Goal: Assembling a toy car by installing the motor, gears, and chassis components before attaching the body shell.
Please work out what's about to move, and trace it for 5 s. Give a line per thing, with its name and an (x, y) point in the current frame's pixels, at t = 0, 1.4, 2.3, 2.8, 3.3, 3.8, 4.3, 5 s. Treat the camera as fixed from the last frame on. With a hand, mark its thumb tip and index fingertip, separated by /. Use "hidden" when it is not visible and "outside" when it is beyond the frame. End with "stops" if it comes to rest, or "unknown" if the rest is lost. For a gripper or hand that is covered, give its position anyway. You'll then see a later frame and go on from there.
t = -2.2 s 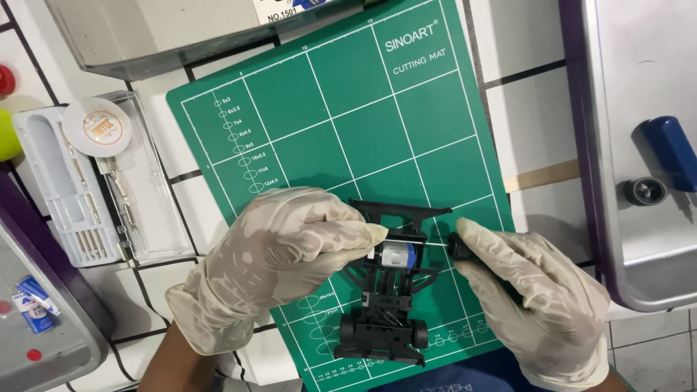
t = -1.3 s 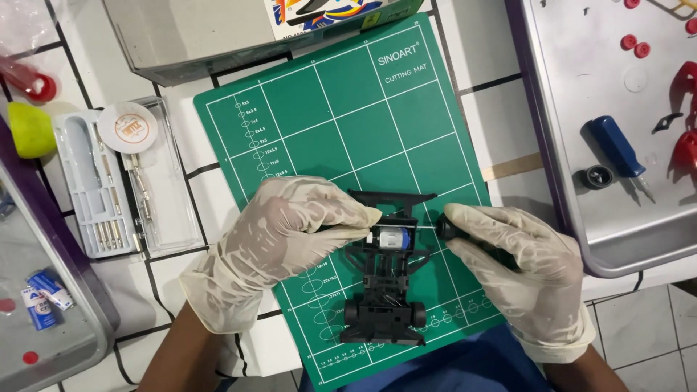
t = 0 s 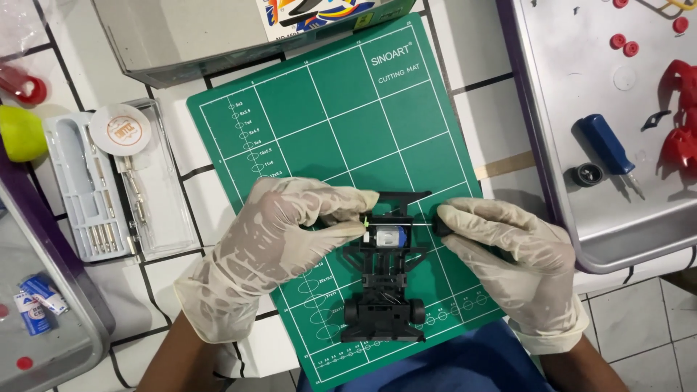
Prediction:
black toy car chassis with motor: (384, 268) (384, 267) (378, 268) (371, 263) (371, 262) (378, 266) (389, 271) (380, 265)
black wheel with metal axle: (441, 225) (437, 224) (431, 226) (439, 219) (436, 216) (430, 215) (429, 214) (424, 211)
left hand: (367, 230)/(373, 207) (364, 223)/(365, 220) (355, 242)/(365, 209) (344, 223)/(359, 205) (344, 234)/(368, 212) (352, 239)/(362, 191) (359, 251)/(375, 222) (346, 222)/(352, 196)
right hand: (438, 248)/(449, 215) (489, 245)/(466, 216) (432, 247)/(440, 213) (523, 236)/(454, 223) (533, 241)/(455, 215) (427, 236)/(436, 197) (430, 228)/(433, 196) (426, 228)/(431, 192)

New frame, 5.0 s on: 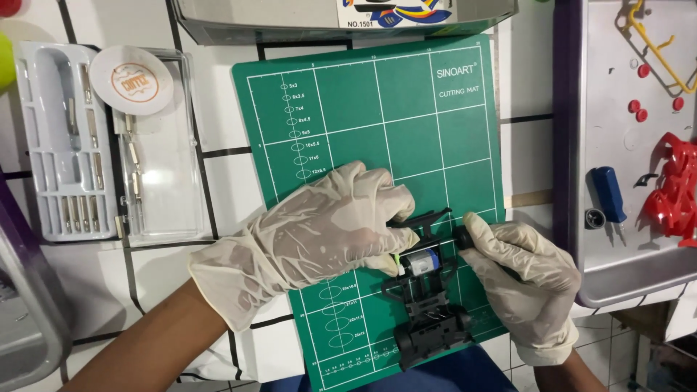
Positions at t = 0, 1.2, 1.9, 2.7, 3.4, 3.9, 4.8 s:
left hand: (397, 240)/(393, 211) (406, 247)/(374, 223) (400, 236)/(367, 233) (382, 244)/(408, 202) (393, 277)/(388, 253) (407, 278)/(391, 260) (395, 255)/(392, 256)
right hand: (461, 253)/(475, 220) (461, 259)/(474, 229) (463, 234)/(470, 223) (459, 236)/(471, 238) (458, 236)/(468, 232) (454, 247)/(462, 233) (450, 248)/(461, 242)

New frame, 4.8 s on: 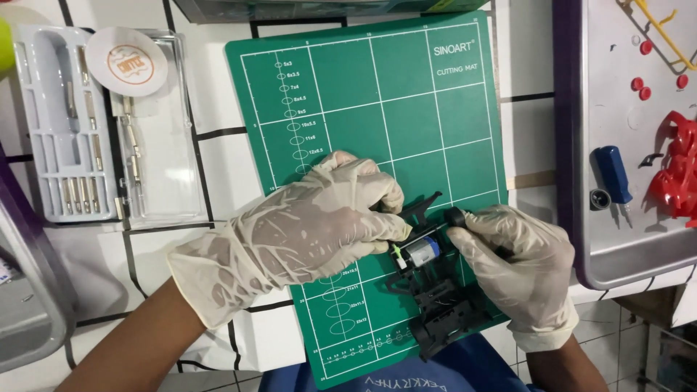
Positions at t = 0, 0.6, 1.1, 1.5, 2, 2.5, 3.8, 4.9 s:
black toy car chassis with motor: (431, 279) (444, 295) (457, 300) (453, 294) (448, 290) (442, 260) (429, 159) (410, 195)
black wheel with metal axle: (454, 218) (446, 215) (439, 213) (431, 215) (428, 213) (426, 212) (389, 160) hidden
black toy wheel: (599, 199) (599, 199) (599, 199) (599, 199) (599, 199) (599, 199) hidden (535, 202)
left hand: (394, 236)/(392, 238) (406, 258)/(415, 222) (407, 277)/(397, 260) (407, 272)/(400, 260) (407, 275)/(399, 261) (405, 279)/(400, 277) (404, 191)/(401, 159) (450, 250)/(430, 226)
right hand: (451, 231)/(462, 225) (452, 226)/(455, 217) (444, 224)/(439, 211) (443, 225)/(434, 208) (438, 226)/(434, 216) (433, 338)/(427, 201) (629, 203)/(620, 193) (548, 223)/(549, 194)

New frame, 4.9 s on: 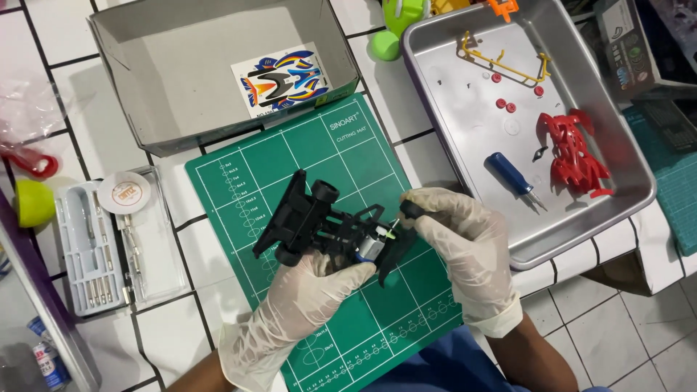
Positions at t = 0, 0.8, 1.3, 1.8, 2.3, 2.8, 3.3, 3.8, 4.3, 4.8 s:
black toy car chassis with motor: (335, 229) (333, 225) (332, 222) (325, 223) (323, 223) (322, 227) (320, 232) (322, 231) (317, 228) (316, 225)
black toy wheel: (412, 209) (400, 210) (395, 203) (390, 204) (389, 204) (385, 208) (385, 217) (382, 216) (374, 209) (373, 211)
left hand: (371, 263)/(364, 250) (369, 260)/(360, 254) (366, 257)/(367, 244) (363, 256)/(365, 256) (363, 256)/(364, 264) (364, 259)/(356, 274) (360, 261)/(353, 247) (362, 262)/(351, 256) (358, 257)/(351, 253) (357, 257)/(349, 247)
right hand: (418, 221)/(417, 200) (404, 224)/(409, 201) (377, 295)/(397, 196) (356, 286)/(389, 195) (357, 272)/(388, 196) (356, 273)/(385, 198) (358, 270)/(373, 192) (358, 276)/(372, 193) (349, 271)/(371, 194) (349, 273)/(370, 194)

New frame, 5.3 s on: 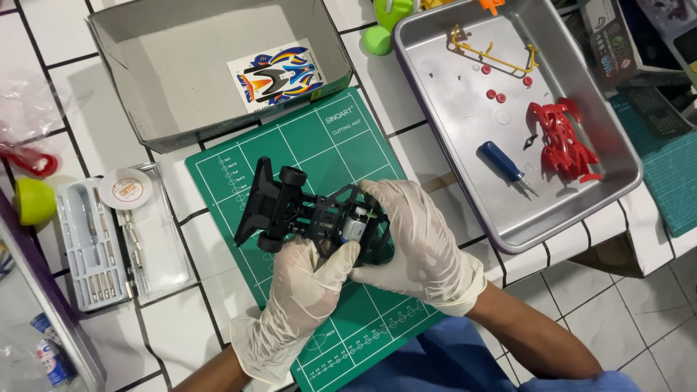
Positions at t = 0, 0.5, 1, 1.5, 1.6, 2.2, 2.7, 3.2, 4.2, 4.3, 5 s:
black toy car chassis with motor: (311, 213) (309, 214) (313, 218) (320, 203) (335, 201) (369, 206) (351, 185) (352, 199) (336, 182) stops
black toy wheel: (368, 199) (368, 199) (371, 203) (374, 200) (393, 211) (417, 236) (397, 207) (397, 208) hidden hidden hidden
red car body shell: (563, 139) (563, 139) (563, 139) (563, 139) (563, 139) (563, 139) (559, 138) (573, 141) (368, 211) (369, 210) (366, 216)
left hand: (356, 247)/(357, 242) (355, 246)/(345, 255) (355, 250)/(308, 280) (356, 236)/(360, 232) (362, 241)/(368, 217) (403, 266)/(381, 219) (384, 215)/(370, 167) (304, 177)/(367, 172) (311, 187)/(366, 182) (312, 187)/(365, 186) (321, 179)/(360, 190)
right hand: (344, 262)/(361, 186) (343, 259)/(362, 182) (353, 266)/(367, 188) (362, 284)/(378, 177) (390, 249)/(385, 190) (413, 259)/(413, 218) (554, 177)/(582, 132) (569, 170)/(596, 138) (401, 246)/(385, 220) (394, 251)/(381, 217) (393, 276)/(365, 223)

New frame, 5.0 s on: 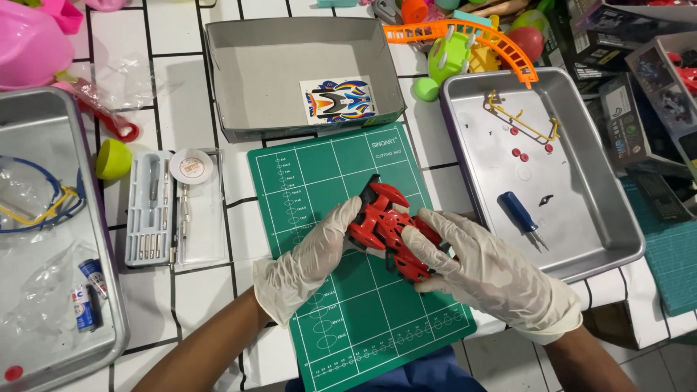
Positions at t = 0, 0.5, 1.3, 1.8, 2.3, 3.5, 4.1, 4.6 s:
black toy car chassis with motor: (374, 196) (365, 187) (455, 266) (406, 271) (415, 281) (426, 284) (423, 278) (420, 287)
black wheel with metal axle: hidden hidden (431, 269) hidden hidden (400, 293) (394, 288) (391, 298)
red car body shell: (394, 232) (386, 220) (421, 221) (404, 233) (411, 245) (413, 244) (407, 242) (404, 248)
small black body clip: (546, 200) (546, 200) (546, 200) (546, 200) (546, 200) (562, 201) hidden hidden
left hand: (368, 189)/(395, 207) (352, 177)/(387, 189) (372, 198)/(353, 153) (352, 243)/(366, 213) (401, 262)/(420, 234) (395, 251)/(417, 232) (398, 263)/(407, 231) (385, 271)/(396, 237)
right hand: (409, 291)/(396, 235) (400, 278)/(392, 220) (443, 263)/(451, 223) (412, 278)/(433, 232) (416, 291)/(428, 241) (556, 209)/(559, 202) (445, 289)/(461, 305) (433, 278)/(449, 316)

